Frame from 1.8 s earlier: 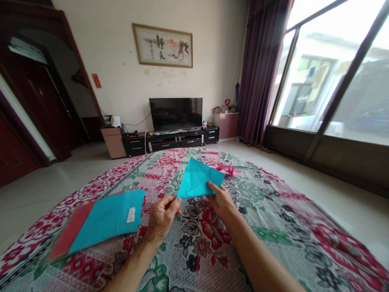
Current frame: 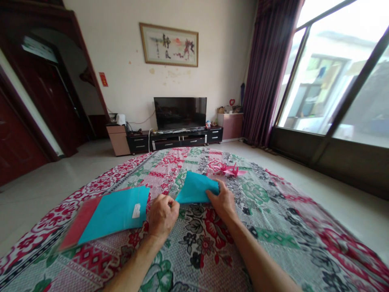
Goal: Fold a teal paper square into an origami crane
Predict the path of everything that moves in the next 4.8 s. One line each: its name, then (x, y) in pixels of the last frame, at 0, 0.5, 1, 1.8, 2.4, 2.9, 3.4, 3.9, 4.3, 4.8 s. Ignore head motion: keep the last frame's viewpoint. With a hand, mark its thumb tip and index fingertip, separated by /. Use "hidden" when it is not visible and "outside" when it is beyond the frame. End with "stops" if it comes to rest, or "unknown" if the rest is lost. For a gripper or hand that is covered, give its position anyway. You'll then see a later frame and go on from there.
left hand: (171, 201)/(173, 206) (172, 205)/(172, 208) (171, 206)/(178, 204) (174, 205)/(180, 206) (190, 203)/(182, 206) (180, 204)/(177, 208) (175, 204)/(177, 208) (176, 202)/(177, 206) (183, 204)/(178, 207) (163, 198)/(168, 196)
right hand: (209, 190)/(212, 180) (208, 195)/(214, 179) (206, 195)/(204, 196) (199, 199)/(203, 194) (199, 200)/(203, 194) (205, 201)/(212, 193) (216, 198)/(216, 193) (193, 204)/(194, 203) (191, 203)/(197, 203) (196, 203)/(201, 201)

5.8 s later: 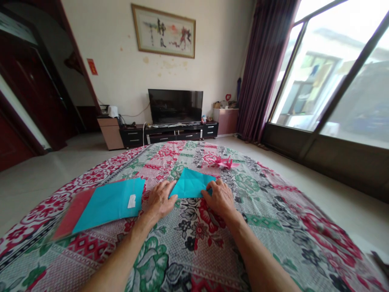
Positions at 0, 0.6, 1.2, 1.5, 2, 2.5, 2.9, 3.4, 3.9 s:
left hand: (174, 194)/(176, 182) (172, 194)/(177, 185) (171, 192)/(176, 189) (166, 193)/(177, 182) (171, 195)/(182, 192) (175, 198)/(182, 196) (171, 196)/(177, 185) (163, 192)/(171, 182) (168, 183)/(172, 180)
right hand: (204, 190)/(207, 189) (207, 191)/(216, 187) (209, 192)/(209, 189) (213, 191)/(206, 190) (207, 188)/(206, 191) (203, 191)/(198, 189) (192, 208)/(193, 197) (194, 206)/(192, 198) (202, 185)/(205, 171)

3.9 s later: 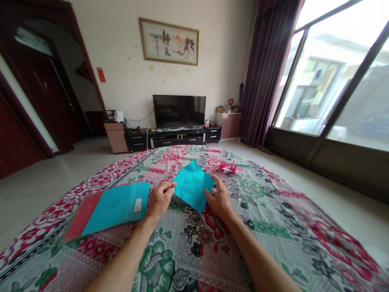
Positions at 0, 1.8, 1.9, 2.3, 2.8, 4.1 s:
teal paper square: (193, 186) hidden hidden (191, 198) (193, 192) (192, 195)
right hand: (207, 190)/(209, 176) (216, 191)/(209, 174) (217, 192)/(210, 172) (212, 200)/(201, 195) (211, 200)/(204, 196) (205, 192)/(205, 190)

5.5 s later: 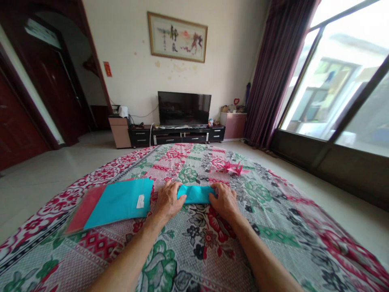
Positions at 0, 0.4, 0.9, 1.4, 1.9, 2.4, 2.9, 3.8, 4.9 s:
left hand: (183, 194)/(182, 186) (181, 188)/(180, 177) (180, 182)/(178, 191) (180, 183)/(178, 190) (180, 183)/(177, 189) (179, 184)/(177, 190) (176, 189)/(176, 195) (179, 188)/(182, 185) (189, 200)/(188, 194)
right hand: (212, 194)/(211, 188) (212, 188)/(210, 180) (211, 188)/(209, 183) (211, 189)/(210, 181) (211, 188)/(210, 182) (211, 188)/(210, 181) (210, 193)/(207, 183) (205, 195)/(199, 194) (197, 199)/(199, 195)

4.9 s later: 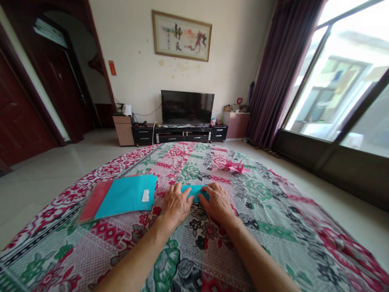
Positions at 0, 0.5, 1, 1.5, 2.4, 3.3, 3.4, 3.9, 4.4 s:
teal paper square: (195, 193) (197, 194) (198, 193) (196, 192) (192, 194) (197, 197) (197, 194) (196, 184) (195, 190)
left hand: (191, 196)/(191, 190) (192, 197)/(191, 189) (192, 197)/(191, 189) (193, 198)/(190, 189) (169, 193)/(179, 185) (185, 193)/(190, 180) (189, 191)/(191, 178) (188, 178)/(189, 177) (187, 195)/(195, 195)
right hand: (200, 195)/(201, 191) (208, 197)/(205, 191) (210, 192)/(207, 189) (202, 197)/(202, 193) (202, 197)/(202, 193) (212, 192)/(207, 177) (212, 190)/(208, 175) (203, 185)/(201, 179) (206, 197)/(198, 194)

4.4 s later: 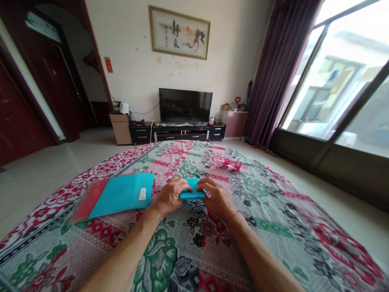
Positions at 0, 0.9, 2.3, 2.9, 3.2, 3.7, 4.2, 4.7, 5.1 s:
left hand: (184, 193)/(193, 192) (187, 189)/(184, 171) (189, 190)/(191, 181) (187, 181)/(186, 185) (187, 182)/(184, 189) (186, 182)/(185, 188) (186, 182)/(185, 189) (186, 180)/(186, 183) (185, 179)/(186, 183)
right hand: (203, 195)/(195, 192) (199, 190)/(199, 193) (198, 191)/(201, 185) (197, 185)/(199, 178) (199, 182)/(197, 183) stops

